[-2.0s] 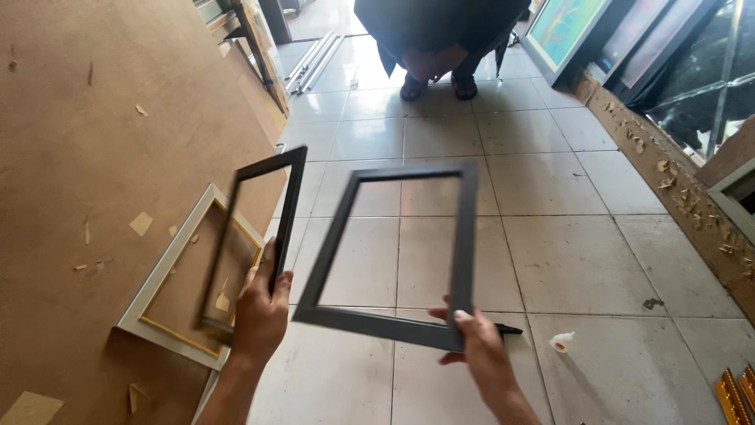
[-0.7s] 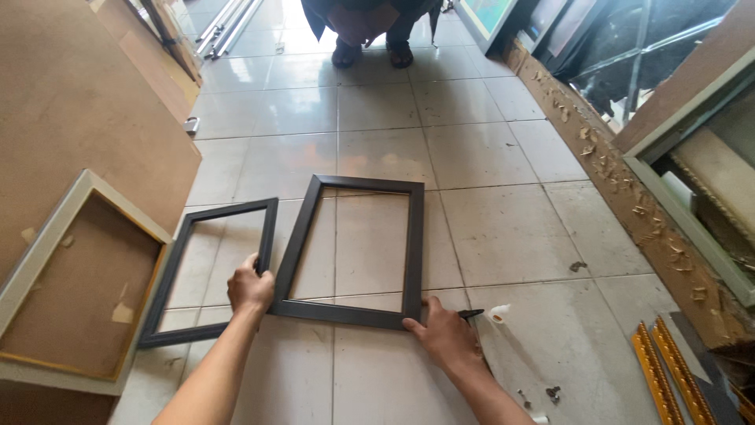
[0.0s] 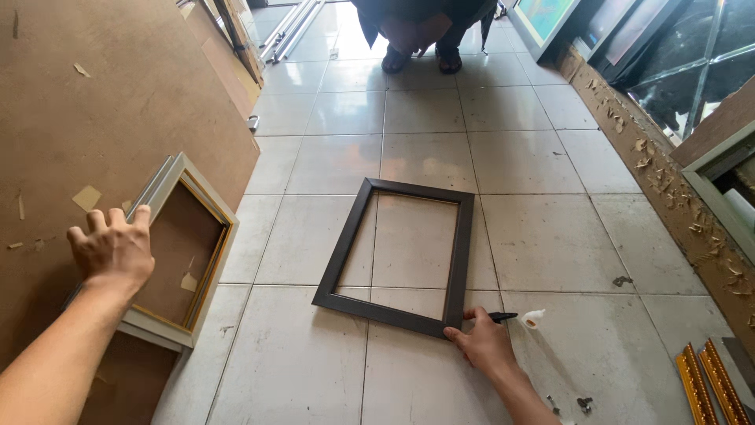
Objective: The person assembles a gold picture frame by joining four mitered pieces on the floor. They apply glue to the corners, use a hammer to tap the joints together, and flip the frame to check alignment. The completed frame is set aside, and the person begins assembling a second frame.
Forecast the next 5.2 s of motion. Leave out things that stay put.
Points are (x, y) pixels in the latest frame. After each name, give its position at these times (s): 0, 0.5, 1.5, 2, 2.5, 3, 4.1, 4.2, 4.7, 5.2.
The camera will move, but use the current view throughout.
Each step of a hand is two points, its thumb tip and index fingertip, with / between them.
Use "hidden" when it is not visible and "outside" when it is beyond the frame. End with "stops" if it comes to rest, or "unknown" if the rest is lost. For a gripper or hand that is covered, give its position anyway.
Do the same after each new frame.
ornate gold picture frame with dark back: (401, 254) (405, 255) (409, 235) stops
small hammer with wooden handle: (504, 334) (504, 334) (504, 334) (504, 334) (504, 334) (504, 334) (458, 341) stops
left hand: (133, 240)/(139, 210) (338, 264)/(330, 255) (445, 360)/(428, 315) (444, 358)/(431, 320) (443, 358)/(431, 320) (443, 357)/(431, 319) (431, 354)/(428, 321) stops
right hand: (446, 329)/(461, 321) (469, 333)/(467, 320) (549, 398)/(550, 400) (434, 303)/(431, 303) (430, 309)/(427, 305) (441, 304)/(437, 286) (469, 379)/(453, 325) (458, 361)/(454, 324) (459, 359)/(452, 318) (456, 358)/(450, 318)

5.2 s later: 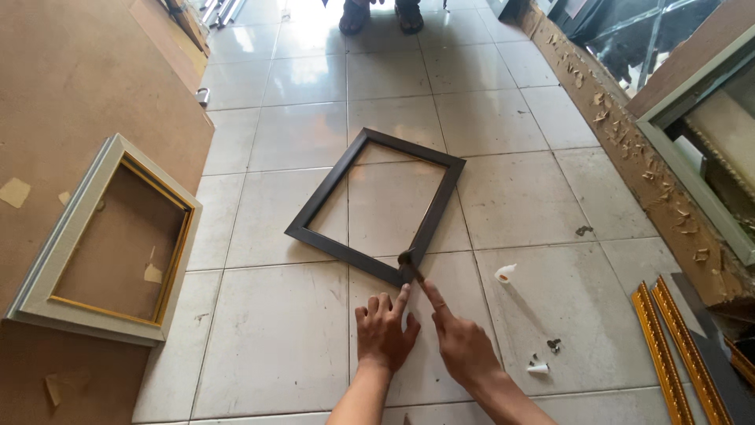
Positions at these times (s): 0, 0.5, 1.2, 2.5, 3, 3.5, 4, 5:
ornate gold picture frame with dark back: (379, 205) (378, 207) (349, 220) (379, 198) (380, 197) (359, 214) (392, 203) (400, 194)
small hammer with wooden handle: (434, 297) (429, 309) (478, 337) stops
left hand: (411, 316)/(405, 285) (410, 318)/(407, 284) (336, 264)/(318, 268) (413, 315)/(405, 280) (415, 318)/(405, 280) (371, 274)/(356, 257) (386, 292)/(386, 262) (406, 314)/(405, 297)
right hand: (434, 318)/(427, 282) (432, 326)/(419, 289) (462, 318)/(484, 334) (532, 351)/(520, 351) (416, 252)/(419, 254) (449, 277)/(446, 281) (428, 269)/(426, 266) (401, 267)/(400, 265)

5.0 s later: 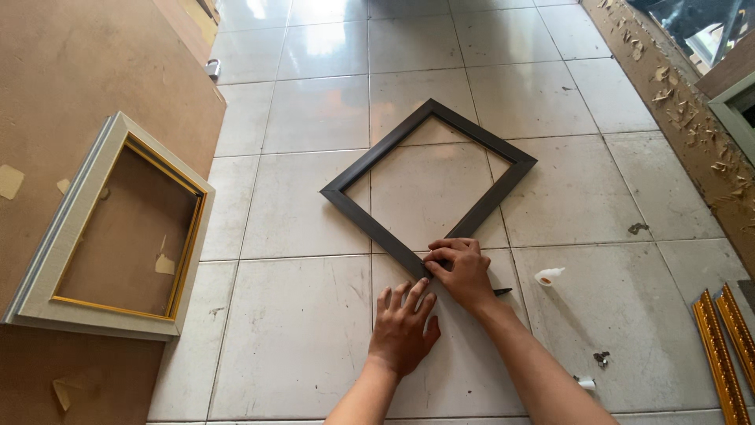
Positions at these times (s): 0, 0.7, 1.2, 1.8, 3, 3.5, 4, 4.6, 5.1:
small hammer with wooden handle: (503, 325) (516, 357) (477, 299) (459, 307) (468, 311) (498, 345) stops
left hand: (433, 317)/(432, 298) (434, 316)/(429, 279) (428, 313)/(423, 280) (429, 313)/(423, 279) (428, 314)/(424, 281) stops
right hand: (427, 263)/(426, 260) (482, 327)/(517, 311) (466, 308)/(465, 263) (454, 311)/(444, 271) (454, 306)/(450, 273) (586, 322)/(586, 323) (609, 348)/(602, 344) (439, 261)/(432, 262) (426, 269)/(428, 264)

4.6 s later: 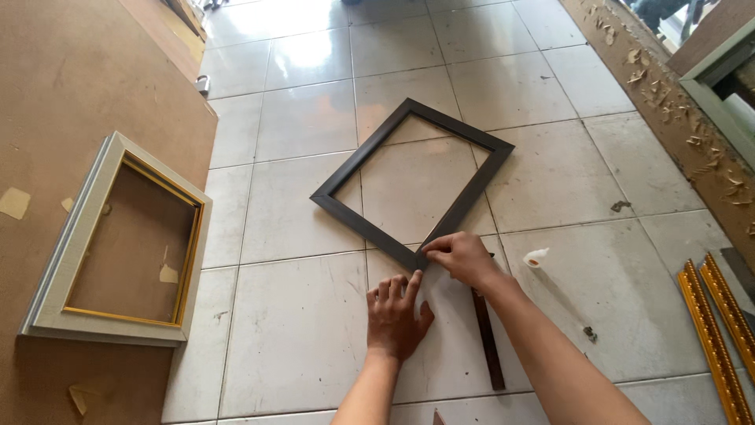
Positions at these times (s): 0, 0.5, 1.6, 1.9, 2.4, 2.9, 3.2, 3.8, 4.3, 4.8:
small hammer with wooden handle: (485, 325) (485, 325) (485, 325) (485, 325) (480, 290) (444, 306) (450, 302) (448, 298) (451, 297) (496, 336)
left hand: (423, 305)/(418, 273) (423, 308)/(420, 276) (423, 308)/(420, 277) (423, 306)/(421, 276) (422, 304)/(420, 277) (423, 305)/(420, 276) (422, 304)/(420, 276) (423, 305)/(417, 274) (422, 303)/(416, 273) (355, 284)/(356, 258)
right hand: (428, 253)/(423, 254) (417, 262)/(419, 257) (420, 259)/(417, 257) (437, 246)/(433, 241) (479, 300)/(488, 271) (446, 313)/(430, 281) (449, 308)/(433, 270) (448, 307)/(434, 267) (447, 306)/(434, 266) (483, 331)/(504, 364)

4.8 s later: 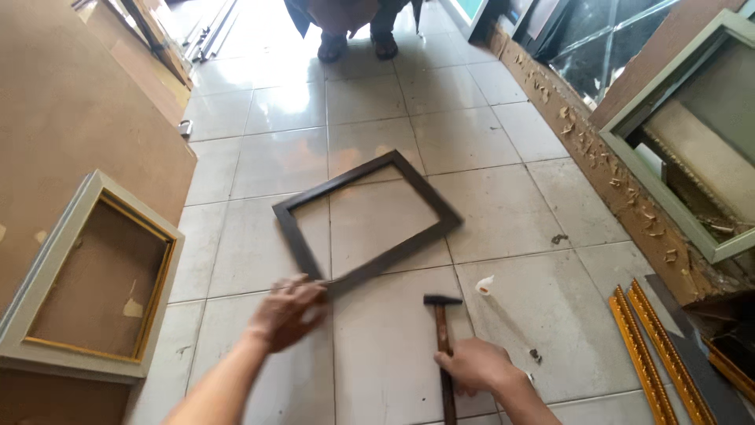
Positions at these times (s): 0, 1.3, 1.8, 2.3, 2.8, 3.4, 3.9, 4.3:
ornate gold picture frame with dark back: (365, 221) (356, 240) (353, 240) (353, 240) (353, 240) (350, 235) (364, 247) (349, 207)
thin gray liner frame with gold trim and dark back: (94, 280) (94, 280) (105, 284) (122, 199) (355, 153) (348, 230) (360, 241) (349, 198)
left hand: (320, 313)/(323, 289) (334, 343)/(326, 292) (59, 280)/(46, 253) (135, 132)/(119, 155) (370, 143)/(351, 124) (321, 277)/(291, 264) (317, 275)/(293, 268) (295, 229)/(269, 212)
right hand: (439, 354)/(458, 385) (415, 332)/(415, 327) (425, 338)/(425, 338) (417, 329)/(421, 333) (400, 175)/(412, 152) (399, 235)/(409, 222) (401, 246)/(425, 236) (425, 189)/(416, 178)

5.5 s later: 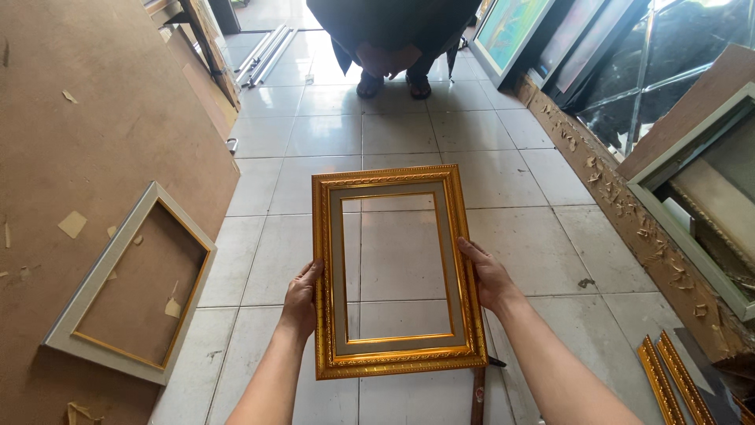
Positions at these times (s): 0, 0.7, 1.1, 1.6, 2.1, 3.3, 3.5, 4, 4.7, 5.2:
ornate gold picture frame with dark back: (395, 269) (398, 283) (390, 242) (438, 209) (733, 166) (748, 214) (748, 216) (742, 213) stops
thin gray liner frame with gold trim and dark back: (395, 268) (397, 278) (390, 244) (437, 212) (729, 167) (743, 215) stops
left hand: (322, 259)/(327, 257) (327, 268)/(327, 264) (311, 236)/(319, 233) (365, 208)/(347, 189) (524, 204)/(506, 182) (485, 241)/(479, 230) (467, 236)/(459, 224) (342, 238)/(317, 182) (357, 301)/(354, 285) outside
right hand: (458, 241)/(457, 242) (452, 248)/(451, 256) (452, 235)/(454, 227) (505, 219)/(506, 205) outside (749, 257)/outside outside (407, 217)/(437, 162) (519, 334)/(515, 345) outside

